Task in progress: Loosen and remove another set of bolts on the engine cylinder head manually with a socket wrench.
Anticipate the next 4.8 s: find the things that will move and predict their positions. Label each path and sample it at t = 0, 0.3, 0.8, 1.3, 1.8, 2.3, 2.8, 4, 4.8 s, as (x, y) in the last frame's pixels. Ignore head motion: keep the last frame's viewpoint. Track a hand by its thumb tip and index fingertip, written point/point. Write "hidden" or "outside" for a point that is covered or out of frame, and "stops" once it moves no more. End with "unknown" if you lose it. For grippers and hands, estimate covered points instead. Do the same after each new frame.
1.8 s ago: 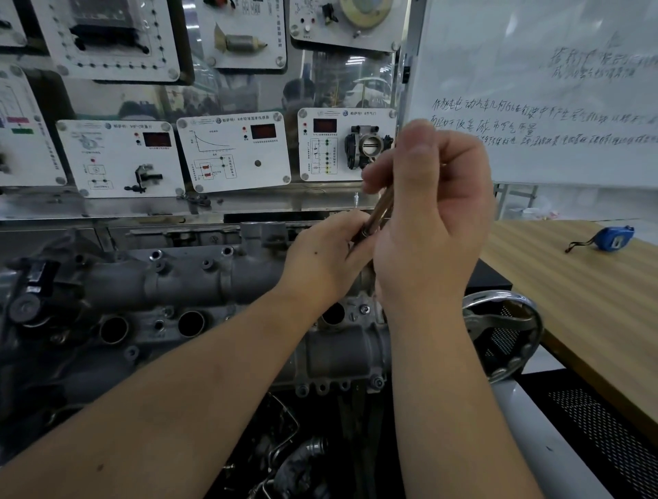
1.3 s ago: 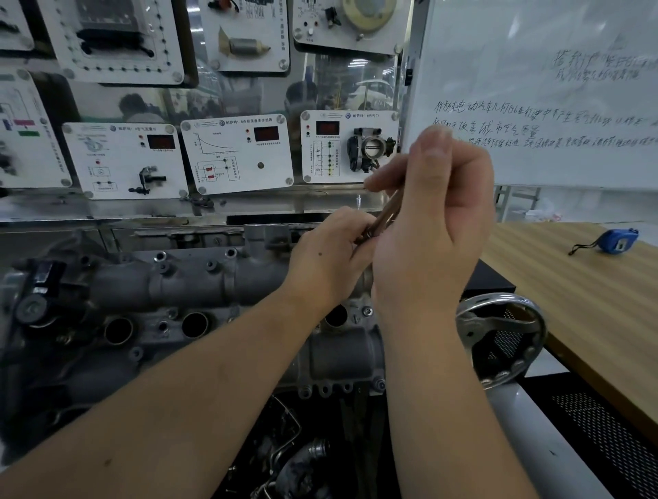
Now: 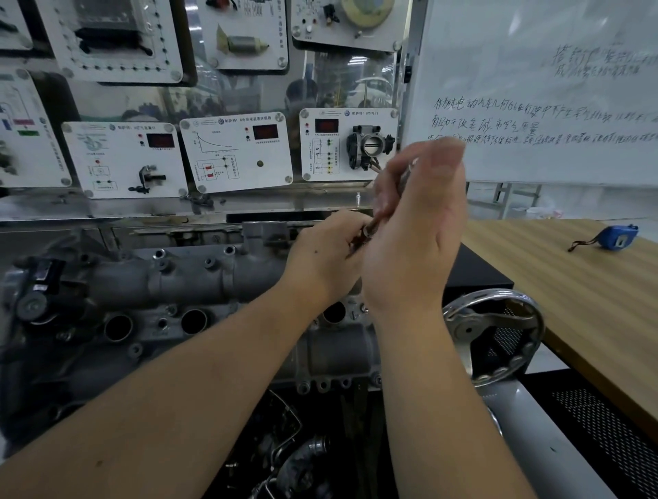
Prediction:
steel socket extension bar: (382, 214) (380, 201) (392, 207) (387, 201) (402, 202) (397, 215) (378, 223) (386, 208) (386, 211)
left hand: (378, 234)/(386, 252) (376, 230)/(396, 243) (373, 238)/(368, 248) (377, 235)/(376, 245) (377, 239)/(366, 248) (383, 236)/(385, 243) (381, 238)/(377, 240) (375, 233)/(396, 235) (372, 233)/(369, 245)
right hand: (437, 117)/(384, 168) (413, 141)/(371, 154) (445, 132)/(387, 162) (438, 129)/(374, 145) (461, 119)/(385, 158) (482, 129)/(405, 157) (441, 144)/(390, 171) (425, 152)/(396, 135) (367, 168)/(403, 170)

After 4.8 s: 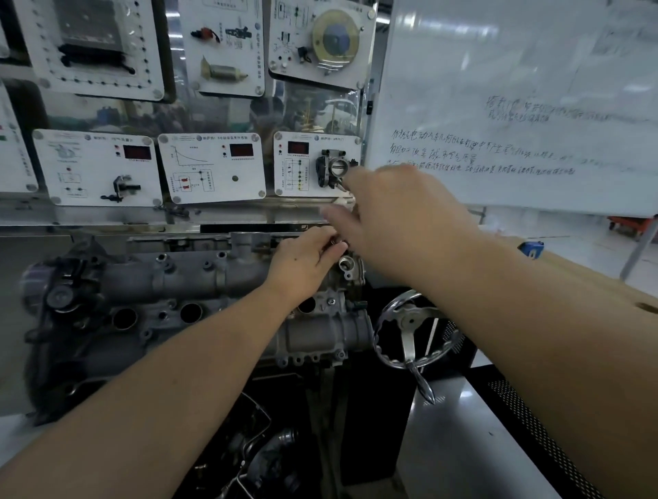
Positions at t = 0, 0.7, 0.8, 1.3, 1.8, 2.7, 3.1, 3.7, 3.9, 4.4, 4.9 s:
right hand: (334, 201)/(356, 202) (358, 187)/(383, 203) (372, 199)/(363, 212) (365, 197)/(365, 208) (363, 192)/(370, 205) (351, 217)/(340, 200) (375, 220)/(345, 225) (365, 211)/(368, 223) (376, 220)/(348, 224) (371, 223)/(340, 223) (372, 220)/(355, 222)

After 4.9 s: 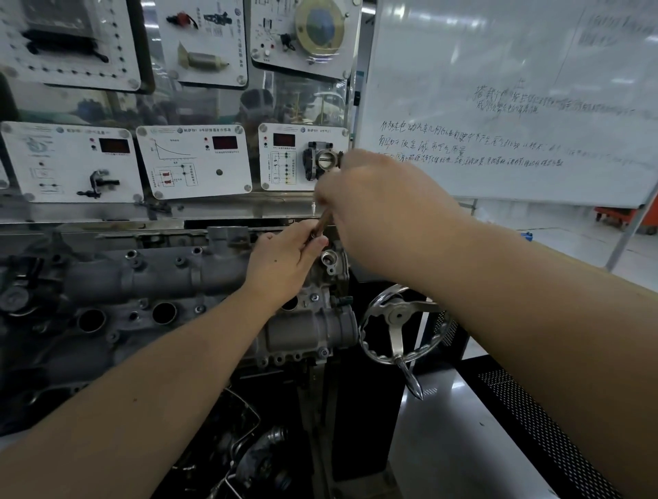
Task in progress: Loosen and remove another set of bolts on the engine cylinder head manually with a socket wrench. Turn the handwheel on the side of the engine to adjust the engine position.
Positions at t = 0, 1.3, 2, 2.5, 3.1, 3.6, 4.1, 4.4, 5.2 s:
steel socket extension bar: (325, 219) (334, 220) (335, 215) (328, 223) (332, 209) (370, 201) (517, 226) outside outside
long dark bolt: hidden hidden hidden hidden hidden (310, 239) (368, 218) (520, 274) hidden
left hand: (316, 236)/(312, 247) (318, 231)/(318, 240) (319, 233)/(320, 242) (320, 230)/(321, 234) (322, 242)/(319, 250) (315, 239)/(315, 238) (379, 216)/(380, 217) (502, 269)/(509, 274) outside
right hand: (350, 210)/(331, 213) (360, 198)/(337, 208) (352, 203)/(314, 200) (358, 206)/(326, 209) (322, 193)/(331, 216) (348, 185)/(359, 214) (434, 209)/(427, 223) (579, 245)/(561, 261) outside

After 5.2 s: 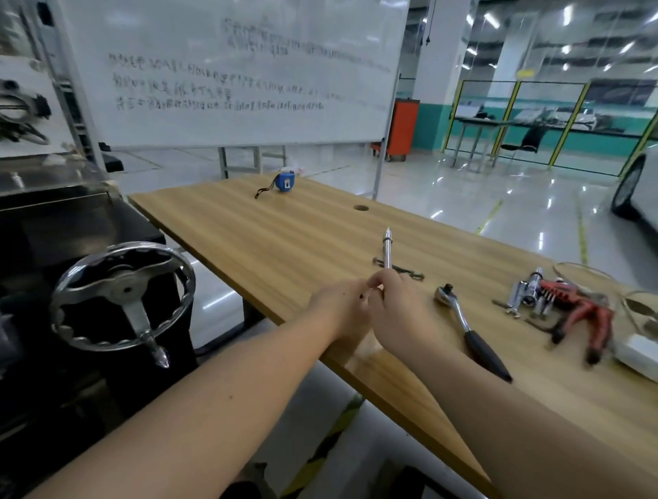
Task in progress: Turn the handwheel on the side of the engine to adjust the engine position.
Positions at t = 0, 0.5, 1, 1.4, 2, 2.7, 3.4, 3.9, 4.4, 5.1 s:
steel socket extension bar: (388, 259) (383, 270) (355, 281) (354, 282) (349, 304) hidden hidden hidden hidden hidden
chrome handwheel: (124, 295) (124, 295) (124, 295) (124, 295) (124, 295) (124, 295) (146, 292) (119, 296) (149, 290) (150, 291)
left hand: (367, 303)/(368, 300) (366, 309)/(370, 304) (346, 285)/(349, 280) (344, 292)/(352, 289) (152, 304)/(159, 286) outside (17, 368)/outside outside (3, 362)/outside outside
right hand: (376, 285)/(366, 281) (370, 298)/(360, 296) (353, 303)/(349, 298) (349, 299)/(349, 294) (122, 261)/(131, 257) outside (160, 354)/(166, 354) (58, 324)/(57, 340) (197, 311)/(201, 317) (189, 279)/(195, 286)

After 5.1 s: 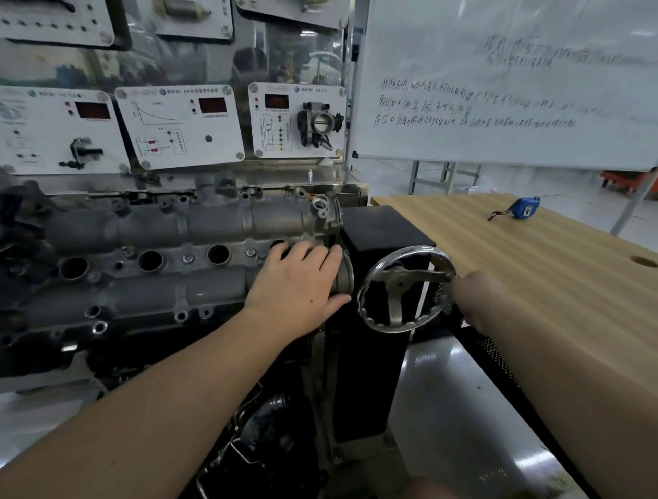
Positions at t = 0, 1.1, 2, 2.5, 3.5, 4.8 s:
grey engine with cylinder head: (167, 270) (174, 256) (173, 245) (175, 238) stops
left hand: (345, 294)/(329, 245) (346, 260)/(330, 212) (343, 241)/(328, 195) (343, 231)/(323, 194) (329, 235)/(320, 197) (231, 266)/(237, 206)
right hand: (447, 291)/(452, 299) (436, 324)/(440, 333) (439, 275)/(448, 274) (443, 312)/(448, 317) (397, 335)/(391, 338) (404, 335)/(397, 338)

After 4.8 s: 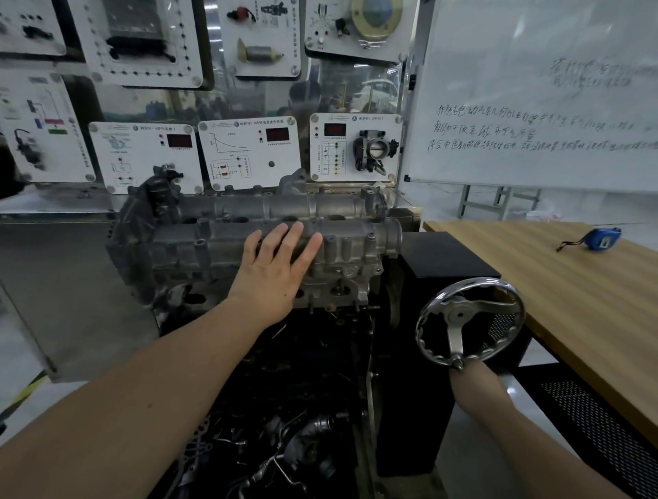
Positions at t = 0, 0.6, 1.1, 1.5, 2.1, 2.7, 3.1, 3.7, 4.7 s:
chrome handwheel: (470, 321) (470, 321) (471, 324) (470, 322) (471, 321) (470, 319) (471, 322) (469, 322) (488, 333)
left hand: (294, 285)/(308, 231) (319, 277)/(297, 216) (307, 283)/(296, 231) (309, 277)/(298, 226) (312, 276)/(299, 226) (311, 277)/(299, 223) (311, 276)/(299, 221) (309, 274)/(298, 217) outside
right hand: (464, 370)/(455, 372) (457, 370)/(457, 376) (460, 372)/(458, 378) (461, 371)/(460, 377) (505, 360)/(513, 367) (443, 371)/(450, 378) (460, 369)/(461, 379) (449, 371)/(462, 373) outside

